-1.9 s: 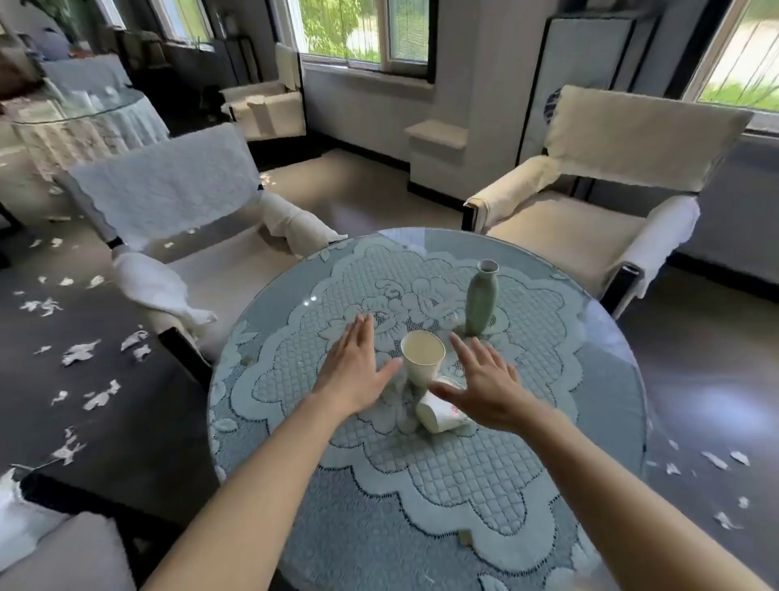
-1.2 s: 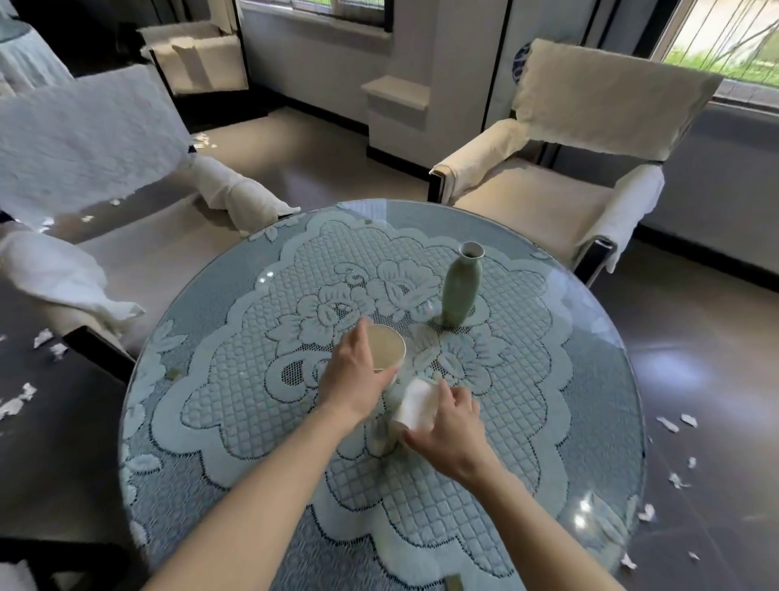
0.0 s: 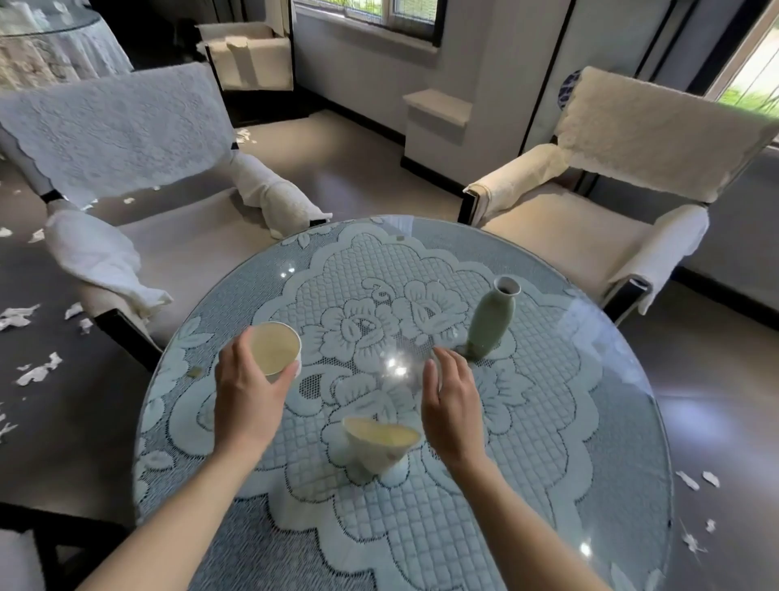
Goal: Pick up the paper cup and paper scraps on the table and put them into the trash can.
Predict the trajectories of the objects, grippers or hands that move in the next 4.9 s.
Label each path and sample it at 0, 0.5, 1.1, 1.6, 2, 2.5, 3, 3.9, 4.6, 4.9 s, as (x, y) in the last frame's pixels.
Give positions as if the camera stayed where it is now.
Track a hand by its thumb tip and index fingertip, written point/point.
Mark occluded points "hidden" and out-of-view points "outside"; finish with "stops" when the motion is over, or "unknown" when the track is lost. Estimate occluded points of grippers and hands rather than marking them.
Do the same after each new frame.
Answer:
round white paper cup: (275, 351) (263, 327) (150, 368) (173, 379) (160, 389) (161, 395) (207, 401) (265, 463) outside outside
squashed white paper cup: (380, 444) (380, 444) (380, 444) (380, 444) (380, 444) (380, 444) (380, 444) (370, 429) (105, 393) outside
left hand: (295, 365)/(249, 330) (279, 343)/(232, 316) (169, 371)/(104, 369) (193, 384)/(133, 377) (182, 396)/(124, 389) (185, 404)/(123, 396) (228, 409)/(172, 389) (287, 466)/(230, 435) (38, 464)/outside outside
right hand: (425, 359)/(433, 341) (416, 341)/(436, 325) (380, 341)/(378, 335) (386, 361)/(389, 362) (282, 365)/(283, 364) (255, 370)/(257, 371) (307, 349)/(303, 350) (367, 437)/(370, 403) (101, 394)/(116, 366) outside

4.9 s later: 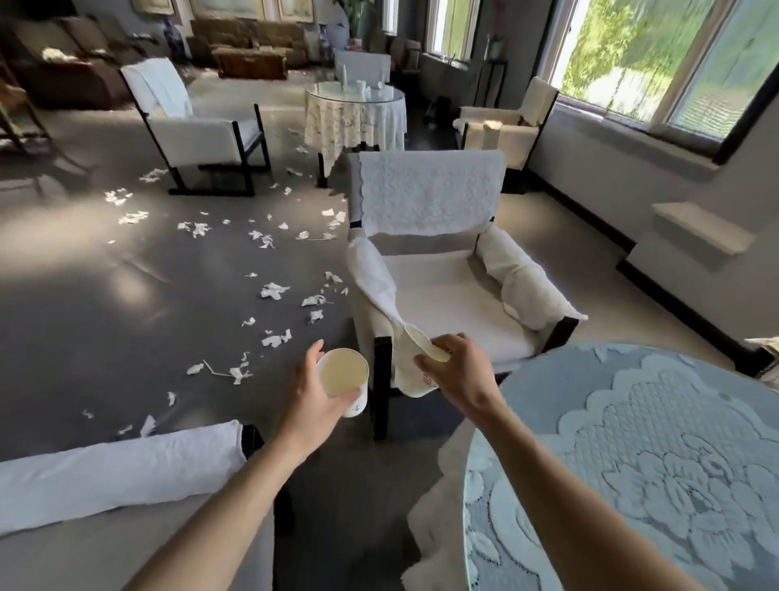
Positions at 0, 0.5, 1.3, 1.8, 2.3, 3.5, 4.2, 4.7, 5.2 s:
round white paper cup: (344, 379) (286, 234) (277, 115) (328, 104) (377, 81) (427, 65) (441, 53) (438, 52) (441, 63)
squashed white paper cup: (417, 358) (332, 233) (305, 120) (350, 109) (390, 82) (437, 66) (447, 54) (445, 55) (447, 66)
left hand: (361, 389)/(322, 338) (295, 238)/(269, 210) (282, 116)/(269, 100) (332, 106)/(326, 95) (379, 82)/(376, 73) (429, 65)/(424, 59) (442, 53)/(438, 48) (440, 53)/(436, 49) (442, 63)/(439, 61)
right hand: (416, 357)/(423, 344) (329, 231)/(337, 228) (303, 118)/(308, 118) (350, 106)/(354, 108) (389, 78)/(393, 80) (437, 63)/(438, 64) (448, 53)/(449, 53) (446, 54)/(447, 54) (448, 64)/(448, 65)

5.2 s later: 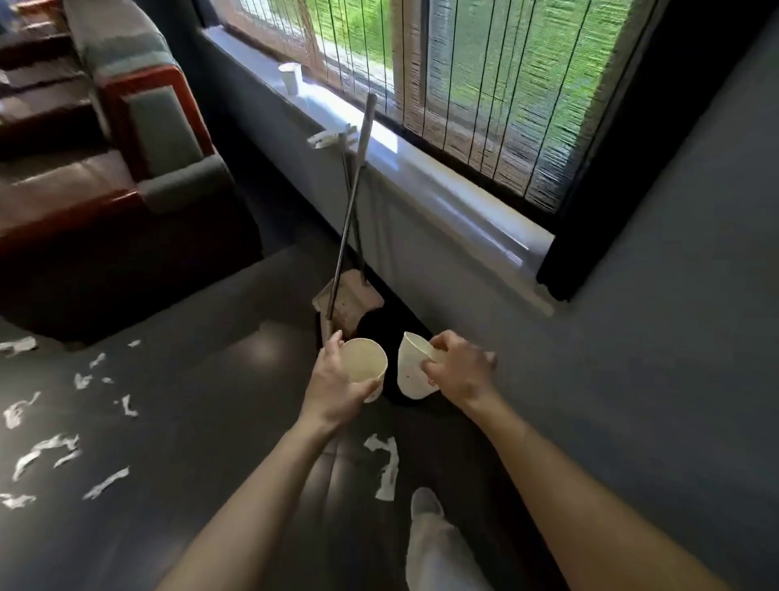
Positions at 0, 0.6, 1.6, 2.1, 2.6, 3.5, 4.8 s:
round white paper cup: (364, 366) (377, 322) hidden hidden hidden hidden hidden
squashed white paper cup: (416, 366) (398, 331) hidden hidden hidden hidden hidden
left hand: (380, 381)/(336, 331) (382, 328)/(372, 302) outside unknown
right hand: (423, 357)/(426, 344) (403, 330)/(412, 326) unknown

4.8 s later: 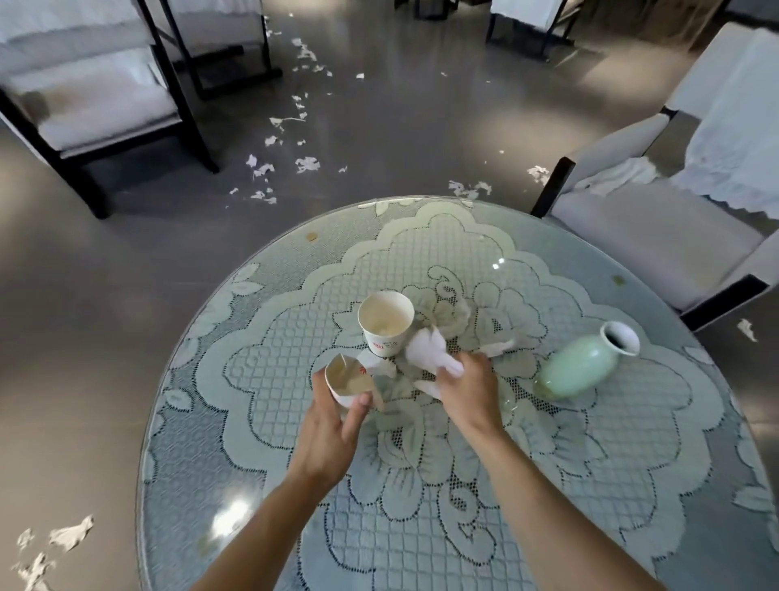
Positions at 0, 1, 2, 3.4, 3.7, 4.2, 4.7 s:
crumpled white paper cup: (349, 380) (307, 395) (264, 379) hidden hidden hidden hidden
bunch of white tissue scraps: (432, 355) (376, 386) (367, 362) hidden hidden hidden hidden
left hand: (369, 391)/(348, 368) (327, 401)/(305, 378) (279, 384)/(260, 365) unknown
right hand: (440, 367)/(443, 371) (377, 375)/(381, 368) (346, 317)/(373, 280) unknown

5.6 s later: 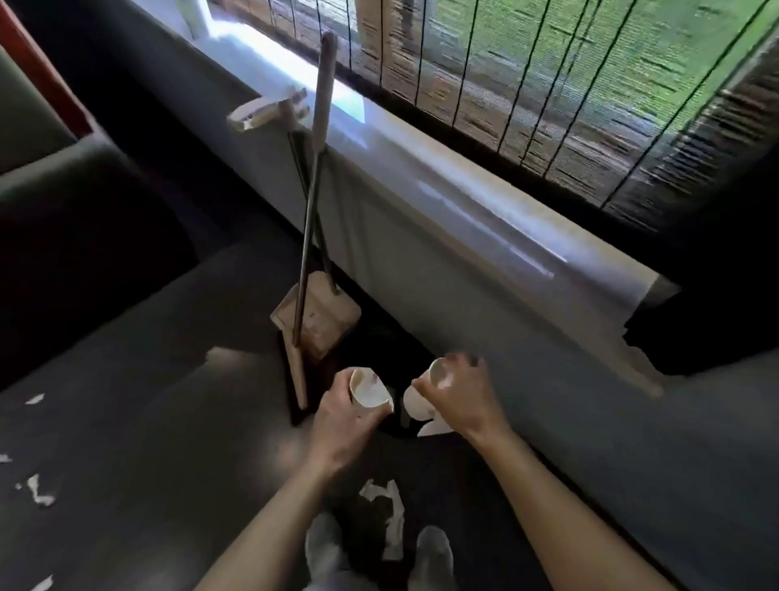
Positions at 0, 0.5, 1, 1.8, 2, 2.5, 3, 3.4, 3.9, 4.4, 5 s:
crumpled white paper cup: (369, 391) (357, 372) hidden hidden hidden hidden hidden hidden hidden hidden hidden
white paper cup with pink print: (426, 390) (379, 381) hidden hidden hidden hidden hidden hidden hidden hidden hidden
bunch of white tissue scraps: (435, 428) (387, 393) hidden hidden hidden hidden hidden hidden hidden hidden hidden
left hand: (390, 403)/(365, 370) (363, 374)/(347, 347) (154, 307)/(113, 281) unknown
right hand: (413, 376)/(442, 358) (378, 364)/(408, 354) (167, 293)/(203, 255) unknown

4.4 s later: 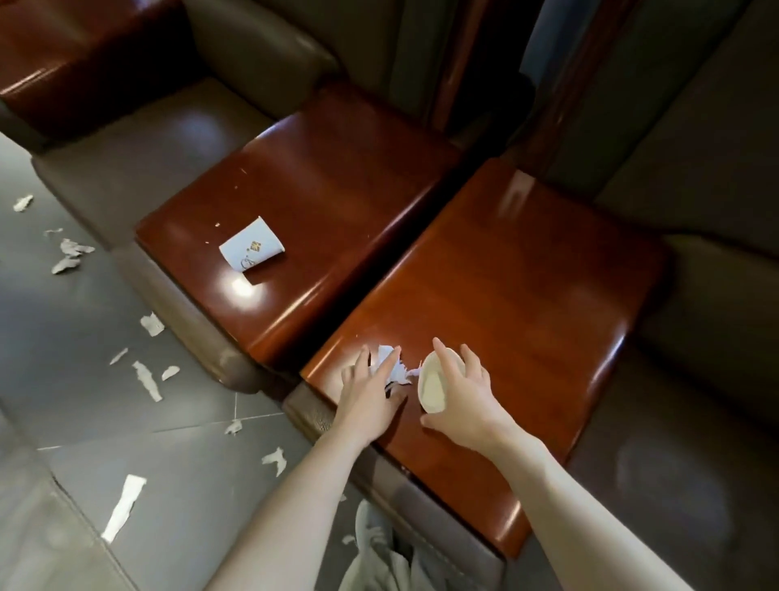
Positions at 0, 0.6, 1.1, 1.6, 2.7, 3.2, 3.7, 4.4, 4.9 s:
white paper cup with oval rim: (438, 381) (452, 317) (342, 226) (341, 209) (308, 224) (303, 217) (306, 216) (311, 222) (339, 187)
flattened paper cup with gold print: (252, 245) (252, 245) (252, 245) (252, 245) (252, 245) (252, 245) (252, 245) (269, 240) (278, 189)
torn white paper scrap: (392, 366) (362, 318) (242, 221) (302, 230) (204, 248) (210, 237) (205, 240) hidden hidden
left hand: (401, 385)/(396, 346) (356, 325)/(368, 310) (282, 260)/(239, 214) (312, 254)/(308, 224) (216, 244)/(202, 243) (217, 230)/(214, 223) (204, 230)/(204, 235) (284, 231)/(272, 220) (298, 187)/(271, 157)
right hand: (421, 416)/(436, 336) (429, 337)/(462, 273) (317, 239)/(354, 187) (317, 216)/(353, 174) (284, 232)/(315, 193) (277, 224)/(308, 186) (280, 222)/(313, 185) (284, 224)/(323, 190) (307, 186)/(366, 149)

